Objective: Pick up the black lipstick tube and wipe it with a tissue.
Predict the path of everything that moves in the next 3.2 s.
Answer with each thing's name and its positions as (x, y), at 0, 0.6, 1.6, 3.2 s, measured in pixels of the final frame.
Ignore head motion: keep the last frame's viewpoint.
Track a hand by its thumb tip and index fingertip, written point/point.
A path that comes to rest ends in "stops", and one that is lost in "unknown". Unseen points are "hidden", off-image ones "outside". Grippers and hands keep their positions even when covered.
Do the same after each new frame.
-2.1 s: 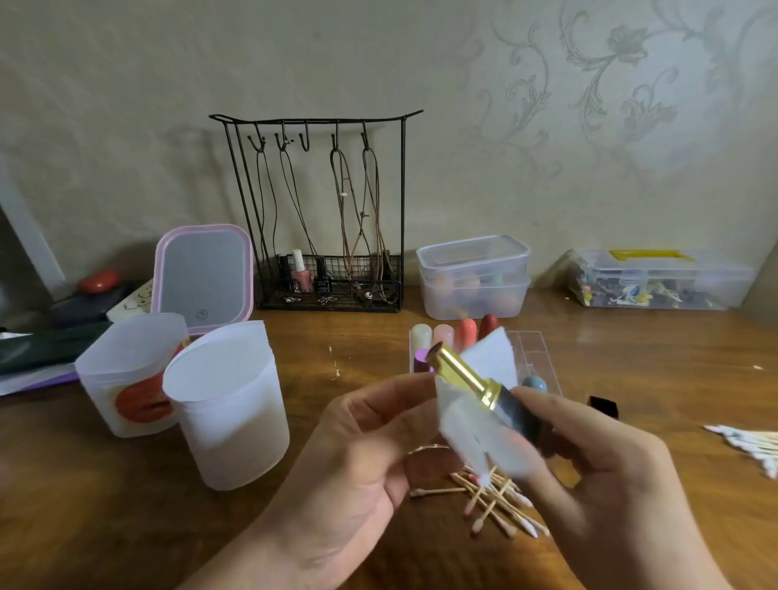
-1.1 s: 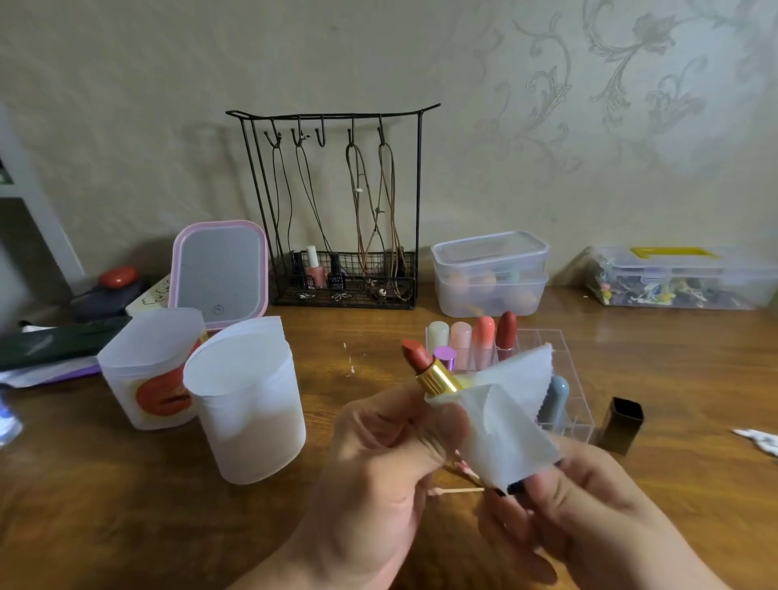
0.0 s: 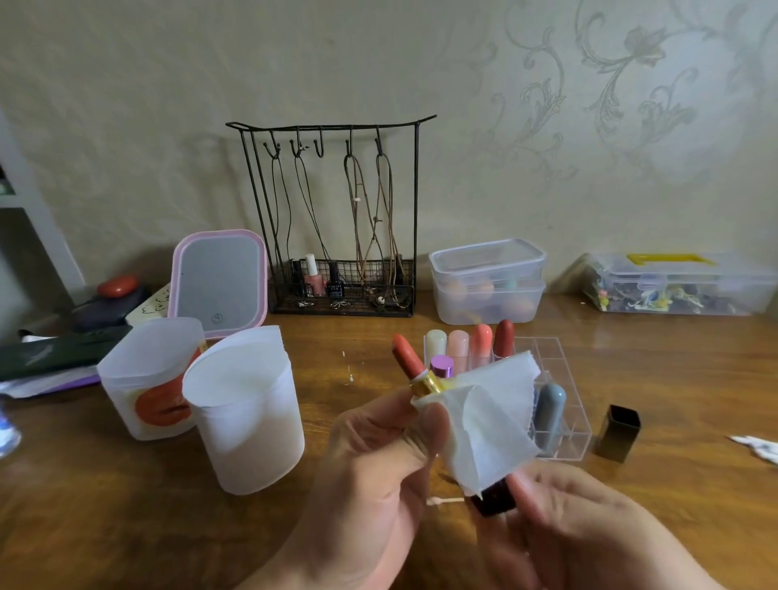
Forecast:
black and gold red lipstick: (430, 387) (425, 388) (428, 389) (479, 406)
white tissue: (489, 420) (487, 417) (482, 422) (493, 512)
left hand: (467, 417)/(483, 375) (458, 402)/(478, 372) (463, 413)/(476, 378) (532, 464)/(528, 422)
right hand: (513, 571)/(449, 546) (495, 567)/(453, 458) (513, 531)/(475, 539) (503, 457)/(477, 471)

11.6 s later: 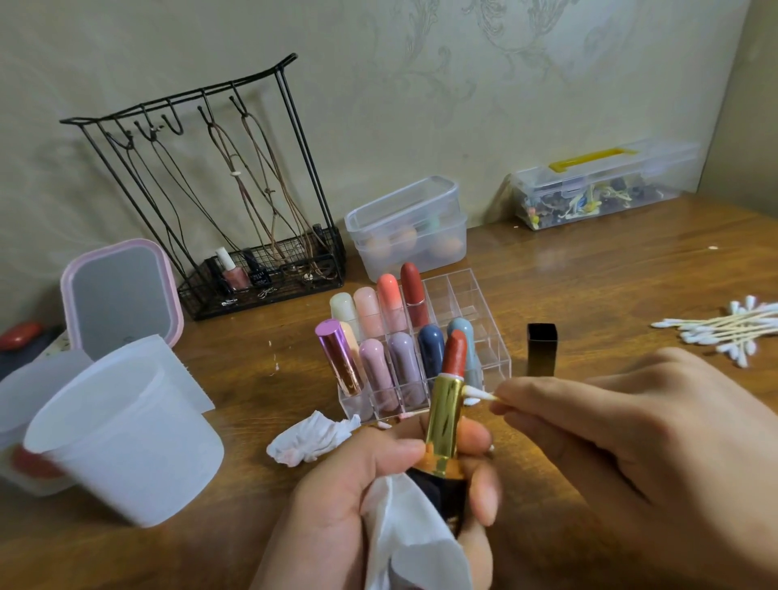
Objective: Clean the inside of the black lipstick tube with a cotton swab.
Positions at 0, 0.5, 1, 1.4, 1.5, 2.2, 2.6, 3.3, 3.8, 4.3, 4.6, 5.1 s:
black and gold red lipstick: hidden hidden (407, 419) (372, 410) (378, 402) (377, 411) (382, 413) (367, 402) stops
white tissue: hidden hidden (425, 528) (411, 507) (417, 504) (400, 524) (400, 527) (386, 541) (387, 544) (391, 546) (391, 547) (400, 544)
black square lipstick cap: (541, 349) (541, 349) (541, 349) (530, 333) (498, 358) (459, 405) (463, 413) (460, 404) (468, 400) (476, 396) (470, 392) (470, 390)
wooden cotton swab: hidden hidden (586, 283) (645, 238) (621, 251) (500, 394) (506, 403) (511, 386) (512, 403) (508, 393) (512, 373) (519, 366)

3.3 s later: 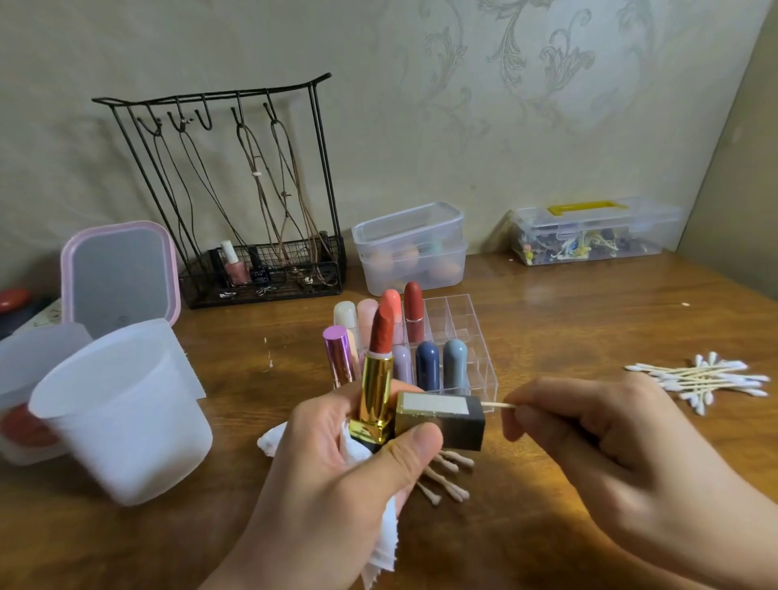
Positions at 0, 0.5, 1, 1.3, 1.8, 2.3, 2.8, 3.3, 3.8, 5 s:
black and gold red lipstick: (374, 404) (378, 403) (378, 405) (376, 404) (378, 407) (395, 416) (387, 415) (377, 409) (366, 398) (373, 397)
white tissue: (381, 529) (381, 532) (384, 535) (386, 533) (393, 534) (409, 541) (400, 539) (393, 533) (382, 524) (370, 510)
black square lipstick cap: (440, 421) (448, 418) (456, 415) (451, 411) (451, 408) (464, 416) (456, 420) (443, 408) (430, 398) (426, 420)
wooden cotton swab: (501, 405) (503, 418) (503, 409) (506, 393) (514, 387) (511, 396) (510, 388) (509, 381) (508, 390) (505, 425)
left hand: (440, 429)/(442, 408) (443, 430)/(449, 411) (454, 434)/(444, 416) (460, 440)/(445, 417) (460, 450)/(442, 420) (487, 448)/(458, 387) (476, 449)/(449, 393) (471, 435)/(447, 412) (445, 429)/(444, 384) (452, 470)/(437, 422)
right hand: (507, 413)/(511, 454) (518, 420)/(500, 446) (522, 407)/(488, 369) (526, 381)/(512, 397) (562, 374)/(528, 381) (540, 405)/(517, 418) (506, 437)/(510, 442) (555, 382)/(548, 424) (555, 380)/(542, 413) (522, 426)/(527, 443)

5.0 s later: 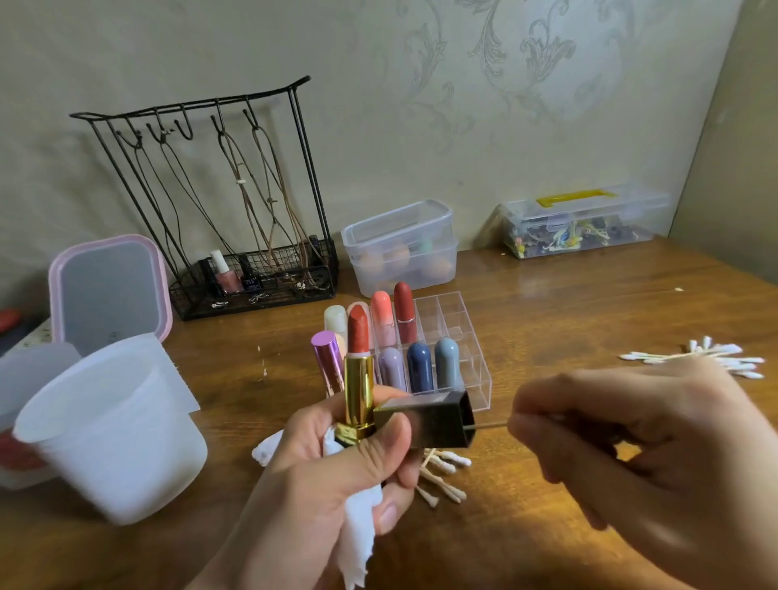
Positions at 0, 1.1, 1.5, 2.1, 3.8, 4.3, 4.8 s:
black and gold red lipstick: (359, 404) (354, 398) (347, 393) (340, 389) hidden (355, 396) (362, 402)
white tissue: (359, 521) (340, 515) (334, 513) (324, 511) hidden (334, 531) (339, 534)
black square lipstick cap: (425, 420) (416, 420) (409, 415) (403, 410) hidden (406, 445) (411, 451)
wooden cotton swab: (492, 426) (498, 412) (497, 423) (541, 397) hidden hidden (502, 467)
left hand: (437, 476)/(426, 425) (415, 435)/(402, 440) (408, 421)/(401, 427) (399, 419)/(403, 408) unknown
right hand: (510, 426)/(515, 443) (525, 419)/(532, 435) (526, 431)/(533, 448) (564, 401)/(574, 408) unknown

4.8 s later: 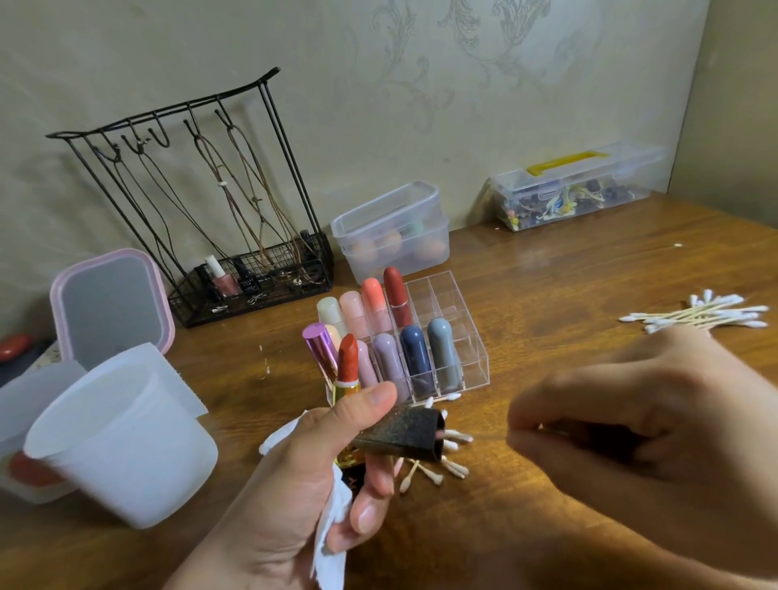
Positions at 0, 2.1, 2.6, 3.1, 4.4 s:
black and gold red lipstick: (348, 388) (335, 377) (343, 386) (342, 398) (301, 365)
white tissue: (333, 517) (324, 509) (327, 507) (324, 504) (284, 479)
black square lipstick cap: (400, 432) (385, 408) (401, 430) (404, 416) (359, 368)
wooden cotton swab: (489, 438) hidden (467, 452) (467, 448) hidden
left hand: (405, 416)/(387, 494) (373, 390)/(379, 427) (390, 446)/(406, 437) (402, 439)/(390, 415) (342, 378)/(355, 366)

